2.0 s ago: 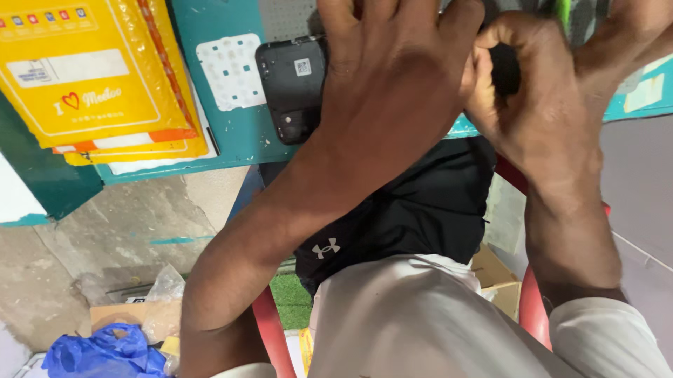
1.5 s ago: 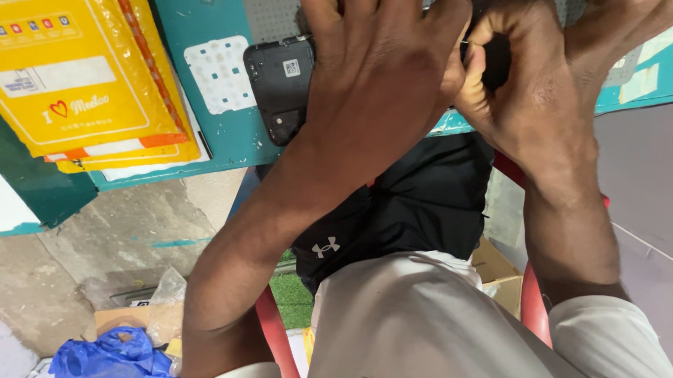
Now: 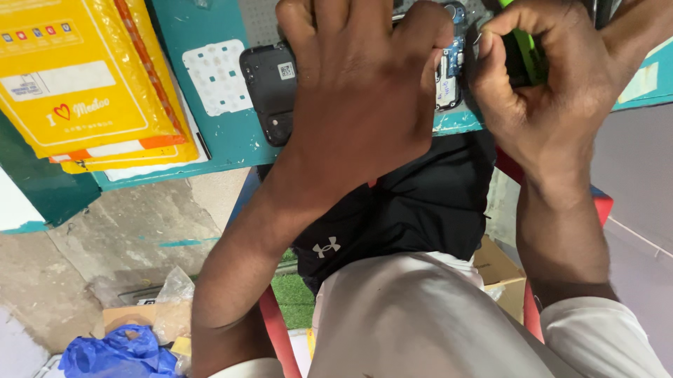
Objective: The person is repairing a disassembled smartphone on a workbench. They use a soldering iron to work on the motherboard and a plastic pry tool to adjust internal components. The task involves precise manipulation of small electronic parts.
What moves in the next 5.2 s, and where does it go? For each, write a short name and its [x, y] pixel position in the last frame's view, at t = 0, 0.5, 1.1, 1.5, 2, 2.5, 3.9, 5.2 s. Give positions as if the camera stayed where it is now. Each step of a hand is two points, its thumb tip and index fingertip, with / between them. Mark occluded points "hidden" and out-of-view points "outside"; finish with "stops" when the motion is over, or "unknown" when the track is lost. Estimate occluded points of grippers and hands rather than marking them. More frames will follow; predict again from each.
short thin piece of solder wire: [477, 39] [470, 40] [470, 75] [479, 79] [477, 82] [474, 86] [472, 87] hidden
left hand: [422, 52]/[428, 38] [426, 67]/[442, 38] [447, 79]/[453, 54] [439, 77]/[446, 55] [455, 92]/[462, 65] [462, 87]/[459, 58] [452, 93]/[466, 70] [424, 218]/[421, 218]
right hand: [501, 55]/[505, 43] [491, 47]/[509, 39] [464, 77]/[497, 55] [478, 79]/[504, 66] [475, 83]/[504, 66] [477, 81]/[504, 68] [482, 86]/[504, 69] [439, 236]/[450, 228]

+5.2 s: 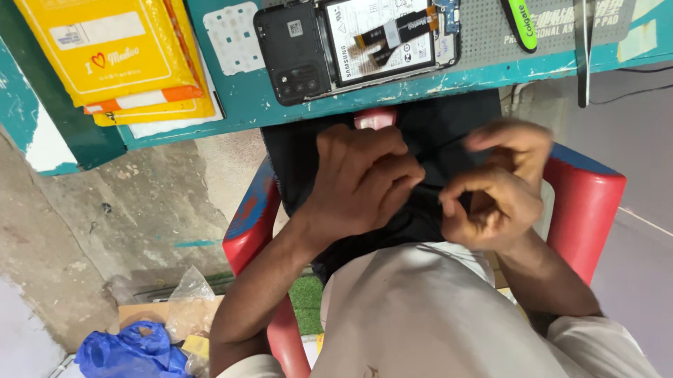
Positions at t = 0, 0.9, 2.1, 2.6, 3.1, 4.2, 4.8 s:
left hand: [422, 173]/[417, 167] [418, 57]/[415, 17] [452, 65]/[449, 22] [460, 55]/[458, 7] [461, 48]/[462, 3] [446, 57]/[448, 16] [435, 61]/[437, 20]
right hand: [436, 191]/[447, 185] [452, 61]/[463, 44] outside outside outside outside outside

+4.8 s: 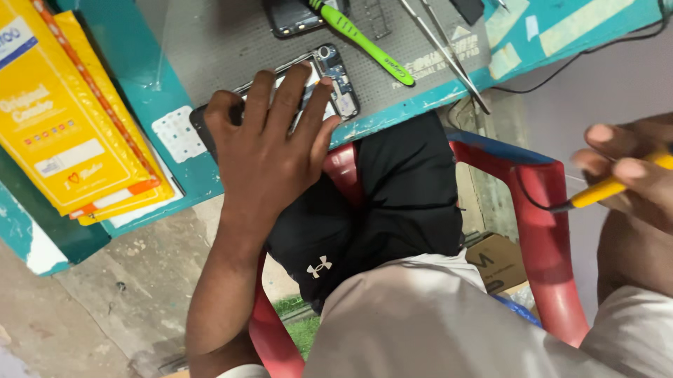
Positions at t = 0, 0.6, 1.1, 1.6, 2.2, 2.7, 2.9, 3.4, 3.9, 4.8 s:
yellow-handled soldering iron: [623, 182] [503, 62] [497, 73] [500, 77] [503, 77] [506, 77] [508, 79] [506, 79] [511, 83] [501, 142]
left hand: [330, 116]/[317, 90] [323, 116]/[314, 82] [321, 110]/[313, 79] [322, 120]/[312, 86] [322, 121]/[312, 84] [320, 120]/[312, 85] [320, 118]/[311, 84] [318, 120]/[310, 85] [318, 120]/[310, 85] [305, 128]/[304, 99]
right hand: [625, 163]/[606, 146] [501, 83]/[515, 47] [499, 85]/[516, 64] [499, 89]/[516, 72] [498, 91]/[516, 70] [501, 92]/[522, 69] [506, 93]/[523, 71] [500, 94]/[521, 71] [507, 96]/[527, 74] [508, 143]/[521, 120]

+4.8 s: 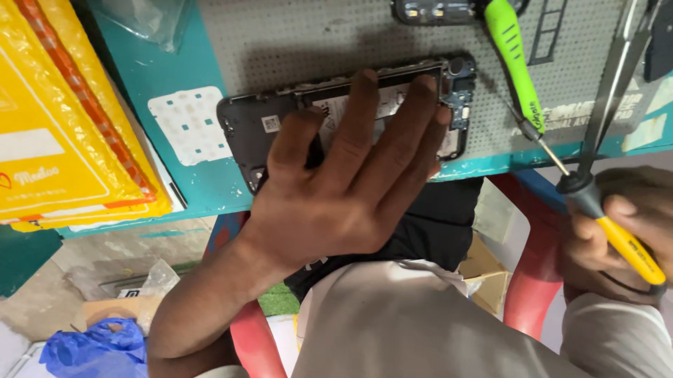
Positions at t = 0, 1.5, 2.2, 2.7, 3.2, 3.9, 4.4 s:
yellow-handled soldering iron: [589, 204] [615, 235] [610, 213] [621, 208] stops
left hand: [399, 158]/[415, 112] [390, 149]/[372, 125] [384, 149]/[372, 116] [377, 152]/[371, 120] [377, 153]/[370, 112] [377, 157]/[370, 123] [377, 159]/[371, 117]
right hand: [600, 212]/[627, 188] [635, 228]/[575, 211] [622, 183]/[576, 202] [637, 179]/[576, 205] [637, 178]/[582, 198] [637, 178]/[572, 198] [637, 179]/[580, 201]

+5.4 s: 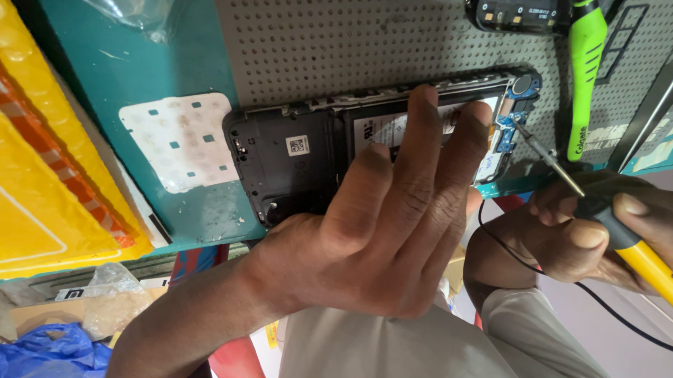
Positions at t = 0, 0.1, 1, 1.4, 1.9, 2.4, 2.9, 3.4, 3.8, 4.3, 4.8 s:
left hand: [424, 188]/[416, 134] [422, 189]/[417, 133] [423, 191]/[415, 136] [425, 189]/[411, 140] [426, 190]/[410, 139] [420, 189]/[415, 133] [424, 188]/[408, 142] [423, 190]/[412, 139] [424, 187]/[418, 133] [443, 192]/[418, 142] [447, 188]/[416, 143]
right hand: [602, 233]/[601, 195] [616, 209]/[577, 201] [612, 227]/[609, 196] [609, 226]/[587, 198] [601, 237]/[627, 202] [598, 237]/[606, 203] [601, 237]/[620, 203] [600, 239]/[637, 202] [600, 227]/[594, 191] [612, 194]/[555, 214] [608, 199]/[562, 210]

